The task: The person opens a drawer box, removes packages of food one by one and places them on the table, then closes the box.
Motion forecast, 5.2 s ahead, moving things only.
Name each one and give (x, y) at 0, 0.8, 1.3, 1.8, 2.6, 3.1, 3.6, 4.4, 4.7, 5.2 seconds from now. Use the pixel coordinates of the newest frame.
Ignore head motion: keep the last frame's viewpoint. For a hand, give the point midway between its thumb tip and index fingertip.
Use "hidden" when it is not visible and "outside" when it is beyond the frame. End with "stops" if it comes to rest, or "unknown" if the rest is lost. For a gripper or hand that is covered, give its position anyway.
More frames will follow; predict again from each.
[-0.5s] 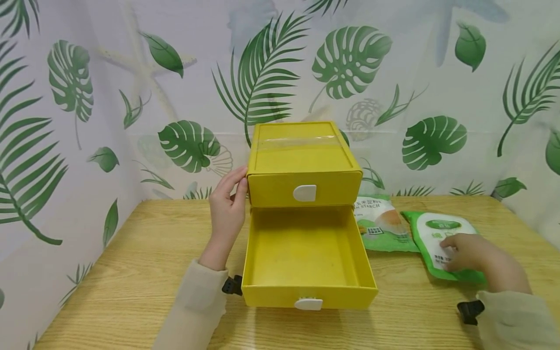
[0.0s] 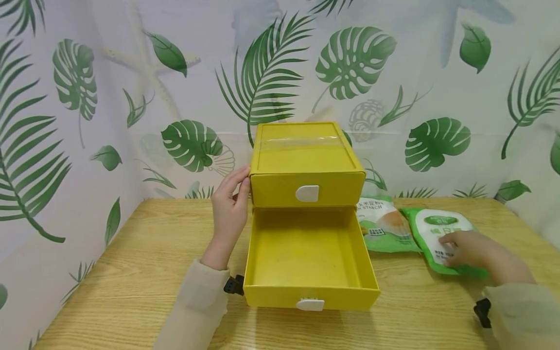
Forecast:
green and white sugar bag: (446, 240) (439, 228) (436, 224) (436, 223) (437, 223) (442, 224) stops
right hand: (435, 247) (428, 235) (425, 230) unknown

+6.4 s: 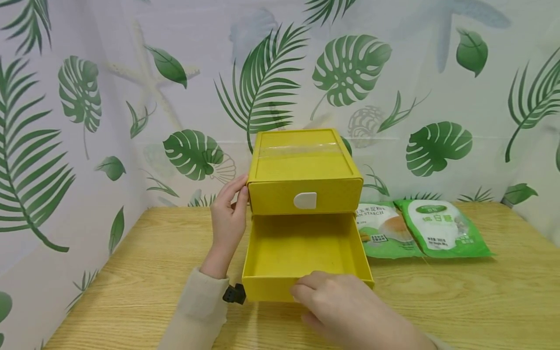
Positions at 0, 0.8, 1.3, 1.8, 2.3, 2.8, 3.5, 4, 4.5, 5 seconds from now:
yellow drawer with white tab handle: (307, 257) (306, 243) (306, 236) (305, 232) (304, 229) stops
right hand: (306, 300) (306, 262) (309, 247) (308, 239) (309, 236) (312, 234) (308, 239) (307, 252) (309, 269) (312, 276)

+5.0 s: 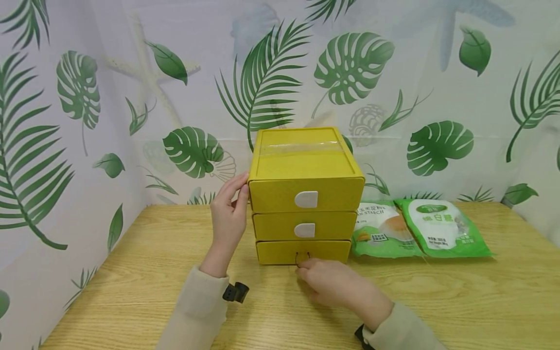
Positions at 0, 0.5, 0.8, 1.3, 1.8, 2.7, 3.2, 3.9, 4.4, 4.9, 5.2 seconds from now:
yellow drawer with black loop pull: (303, 253) (302, 253) (303, 252) (304, 257) (307, 268) (310, 287) (311, 294) stops
right hand: (312, 275) (314, 274) (312, 270) (316, 279) (319, 297) (325, 338) outside outside (329, 334) (321, 281) (314, 267)

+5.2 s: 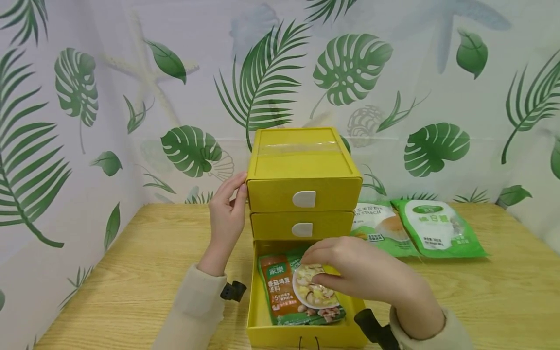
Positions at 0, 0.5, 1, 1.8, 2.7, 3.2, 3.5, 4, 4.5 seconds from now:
green and orange soup mix packet: (300, 289) (300, 289) (300, 289) (300, 289) (289, 288) (288, 285) stops
right hand: (312, 266) (307, 253) (303, 247) (322, 271) (323, 283) (321, 263) (322, 261) (316, 266) (319, 259)

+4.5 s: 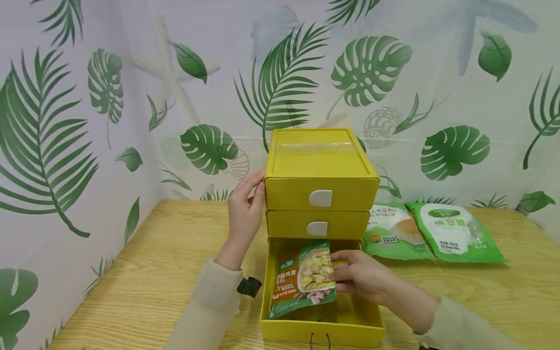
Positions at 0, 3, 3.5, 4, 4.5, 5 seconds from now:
green and orange soup mix packet: (303, 279) hidden (427, 309) (421, 313) (418, 311) (414, 307)

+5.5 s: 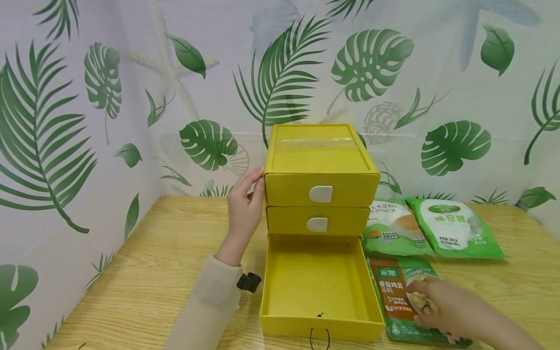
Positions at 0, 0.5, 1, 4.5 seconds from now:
right hand: (405, 297) (387, 262) (370, 239) outside

